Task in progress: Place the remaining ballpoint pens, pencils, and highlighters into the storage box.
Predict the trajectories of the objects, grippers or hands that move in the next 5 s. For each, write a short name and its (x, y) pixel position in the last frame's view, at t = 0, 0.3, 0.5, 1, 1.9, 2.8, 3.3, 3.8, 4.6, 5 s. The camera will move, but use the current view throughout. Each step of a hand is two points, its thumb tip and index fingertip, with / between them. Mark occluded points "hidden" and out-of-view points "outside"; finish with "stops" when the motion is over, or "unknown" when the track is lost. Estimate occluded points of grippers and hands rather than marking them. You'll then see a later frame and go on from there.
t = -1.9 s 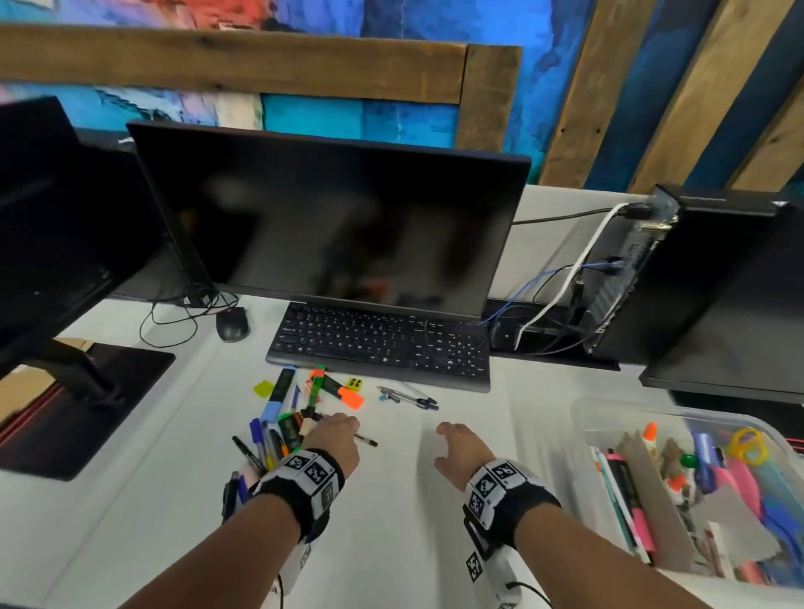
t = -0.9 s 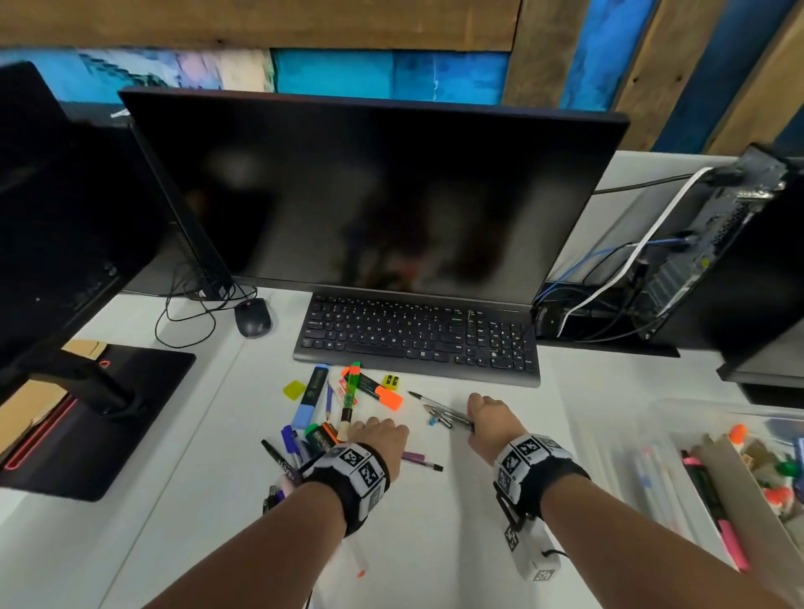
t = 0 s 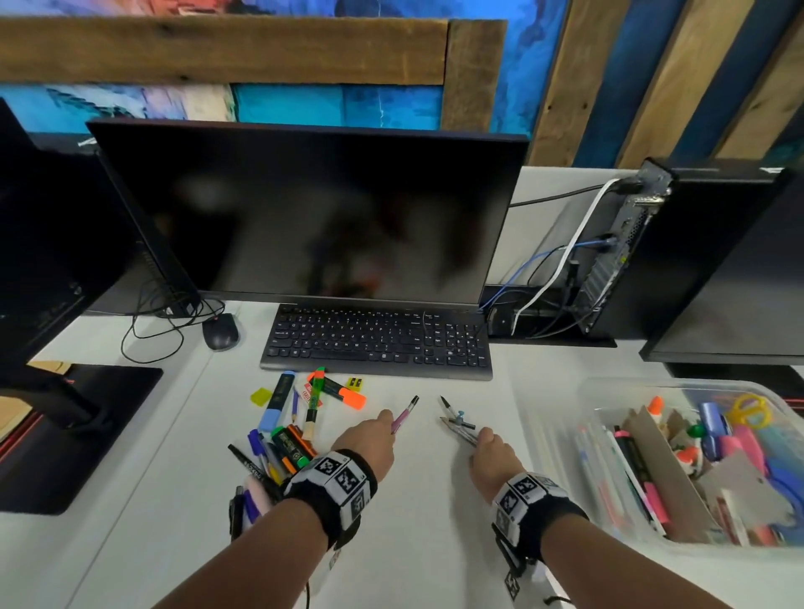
pink and black pen: (404, 414) (450, 408) (504, 414) (670, 444) (739, 475) hidden hidden hidden hidden hidden
metal drawing compass: (457, 422) (482, 413) (526, 401) (669, 452) outside hidden hidden hidden hidden hidden
black pen with silver clip: (236, 515) (236, 515) (236, 515) (236, 515) (236, 515) (236, 515) (236, 515) (236, 493) (235, 459) (246, 446)
orange-brown pen: (303, 443) (303, 443) (303, 443) (303, 443) (303, 443) (303, 443) (303, 443) (303, 443) (322, 452) (333, 454)
left hand: (388, 431)/(385, 428) (429, 421)/(423, 424) (473, 415)/(471, 421) (590, 417)/(597, 431) (646, 435)/(618, 442) (618, 441)/(611, 432) (439, 461)/(430, 451) (257, 520)/(252, 509) (236, 474)/(230, 484) (262, 459)/(251, 479)
right hand: (484, 451)/(481, 443) (496, 443)/(500, 440) (537, 427)/(536, 424) (674, 477)/(682, 492) outside (760, 429)/(752, 437) (527, 451)/(520, 455) (363, 510)/(358, 495) (334, 478)/(337, 457) (343, 467)/(351, 476)

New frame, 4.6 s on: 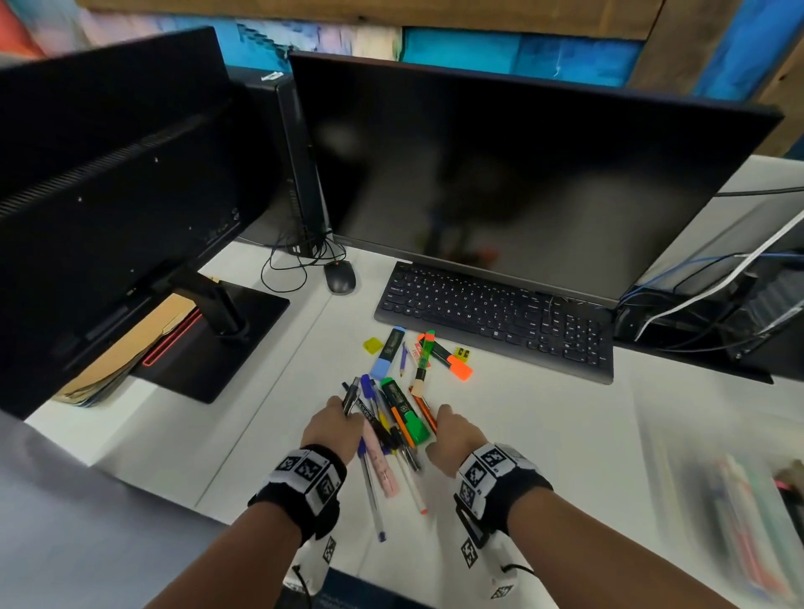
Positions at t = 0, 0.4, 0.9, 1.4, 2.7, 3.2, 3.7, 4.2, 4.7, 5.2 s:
black pen with silver clip: (350, 397) (358, 387) (415, 372) (559, 389) outside outside hidden hidden hidden hidden
slim black pen: hidden hidden hidden (544, 458) outside hidden hidden hidden hidden hidden
orange-brown pen: (425, 412) (439, 416) (494, 401) (668, 398) (780, 540) stops
left hand: (353, 411)/(346, 418) (372, 403)/(360, 418) (418, 383)/(407, 401) (550, 397)/(546, 416) outside outside (797, 532)/(790, 512) (718, 466)/(709, 459) (478, 418)/(469, 407) (446, 380)/(437, 363)
right hand: (437, 439)/(440, 420) (450, 432)/(456, 443) (505, 423)/(512, 442) (692, 426)/(684, 433) outside outside outside outside (567, 443)/(559, 426) (478, 422)/(474, 389)

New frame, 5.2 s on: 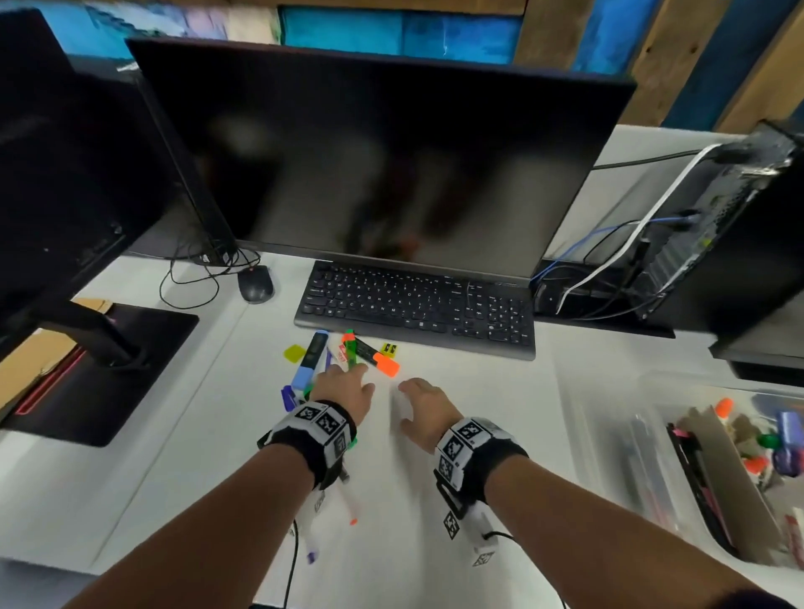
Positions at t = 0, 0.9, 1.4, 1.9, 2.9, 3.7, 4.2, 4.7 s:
orange highlighter: (374, 357) (389, 381) (466, 386) (675, 397) (689, 494) stops
green-handled paintbrush: (350, 350) (361, 368) (422, 363) (588, 376) (716, 432) outside outside outside
left hand: (369, 380)/(362, 363) (377, 405)/(379, 391) (446, 406)/(446, 377) (608, 419)/(621, 402) (726, 456)/(751, 439) (709, 459)/(681, 411) (648, 435)/(640, 407) (426, 441)/(418, 419)
right hand: (405, 419)/(401, 384) (424, 394)/(413, 383) (496, 407)/(492, 391) (693, 435)/(706, 409) (741, 487)/(757, 469) outside (800, 468)/(801, 469) (522, 463)/(513, 453)

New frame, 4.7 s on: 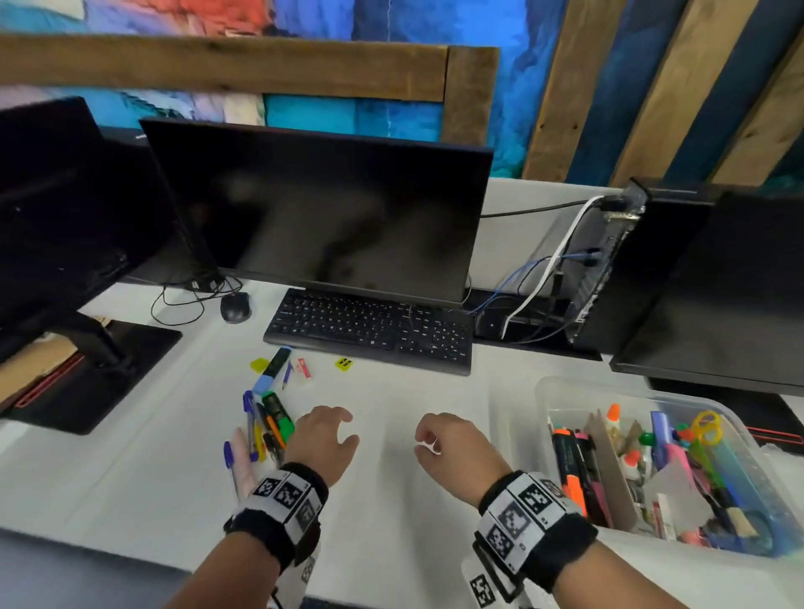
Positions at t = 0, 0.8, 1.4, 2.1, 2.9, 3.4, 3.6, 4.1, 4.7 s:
blue highlighter: (271, 372) (276, 362) (279, 365) (355, 361) (507, 398) (564, 417) (557, 431) (551, 452) (553, 459)
green highlighter: (278, 416) (278, 416) (324, 417) (406, 405) (596, 451) (600, 486) stops
left hand: (352, 432)/(350, 416) (265, 386)/(270, 383) (257, 386)/(271, 389) (340, 393)/(354, 388) (517, 435)/(534, 398) (587, 463)/(596, 429) (584, 481)/(577, 459) (571, 457)/(558, 424) (330, 445)/(333, 429)
right hand: (418, 443)/(415, 437) (294, 443)/(280, 418) (332, 437)/(338, 422) (401, 438)/(412, 434) (613, 470)/(620, 445) (614, 484)/(607, 462) (626, 490)/(609, 455) (612, 473)/(603, 438) (406, 452)/(398, 431)

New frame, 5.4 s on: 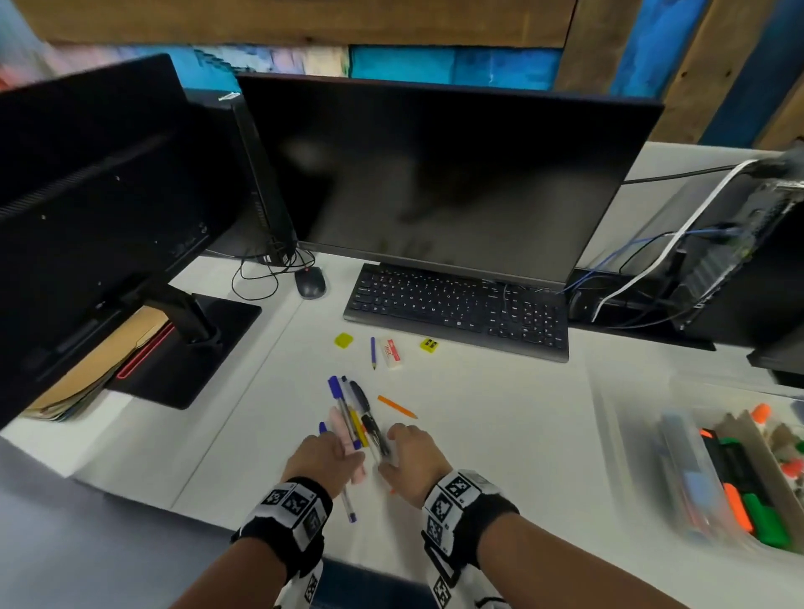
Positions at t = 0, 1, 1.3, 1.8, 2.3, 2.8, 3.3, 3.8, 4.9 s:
chunky pale pink pen: (344, 439) (349, 401) (344, 388) (376, 366) (503, 350) (673, 381) (734, 422) (754, 438) hidden
pair of black-capped pens: (368, 417) (393, 382) (397, 385) (420, 369) (545, 356) (726, 400) (733, 449) (735, 471) (735, 471)
left hand: (359, 452)/(342, 463) (344, 421)/(340, 437) (339, 404)/(332, 418) (370, 383)/(367, 398) (502, 377)/(497, 338) (670, 412)/(707, 399) (718, 442)/(754, 428) (768, 476)/(762, 449) (569, 445)/(562, 422)
right hand: (381, 460)/(389, 436) (409, 413)/(411, 405) (420, 425)/(419, 412) (447, 408)/(442, 401) (583, 403)/(574, 399) (778, 468)/(757, 449) (776, 497)/(760, 503) (785, 482)/(772, 447) (690, 434)/(682, 408)

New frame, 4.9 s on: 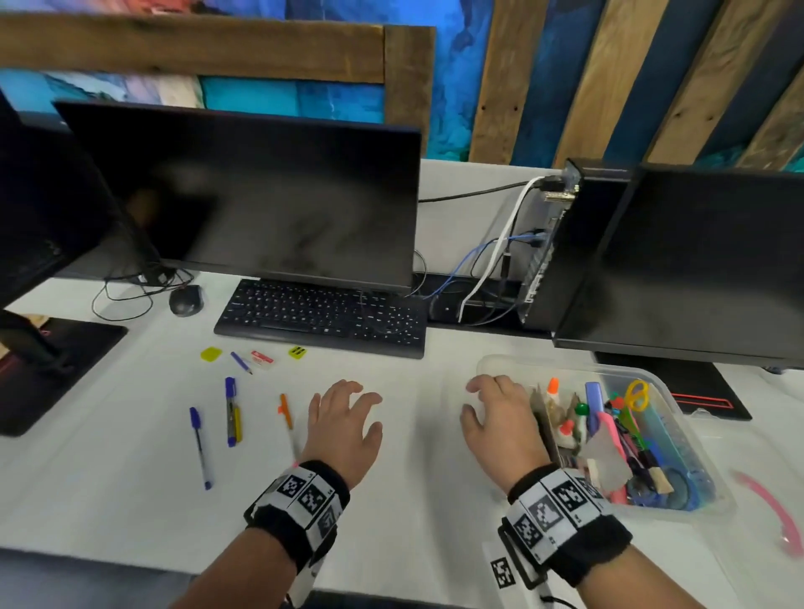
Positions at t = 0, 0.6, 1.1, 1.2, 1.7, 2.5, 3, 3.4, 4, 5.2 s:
white pen with orange ends: (289, 432) (289, 432) (293, 416) (291, 413) (344, 381) (351, 391) (393, 378) (497, 372) (529, 467) hidden
short orange crayon: (285, 409) (285, 409) (296, 398) (307, 391) (353, 378) hidden hidden (508, 372) hidden hidden
blue-capped ballpoint pen: (201, 447) (196, 456) (192, 463) (190, 439) (209, 393) (229, 373) (326, 355) (407, 375) (508, 380) (516, 415)
blue and white marker: (231, 411) (231, 411) (231, 411) (231, 411) (226, 408) (243, 386) (338, 371) (428, 375) (521, 391) (536, 415)
left hand: (377, 427)/(380, 408) (219, 428)/(213, 410) (197, 435)/(192, 408) (199, 428)/(202, 409) (231, 409)/(217, 425) (246, 394)/(234, 407) (337, 381)/(329, 393) (426, 382)/(419, 396) (521, 408)/(511, 419) (516, 436)/(513, 412)
right hand: (465, 404)/(464, 384) (308, 434)/(317, 416) (289, 432)/(294, 409) (287, 428)/(294, 405) (333, 396)/(351, 386) (347, 408)/(348, 414) (386, 382)/(396, 393) (493, 374)/(508, 391) (531, 437)/(537, 442) (546, 435)/(546, 413)

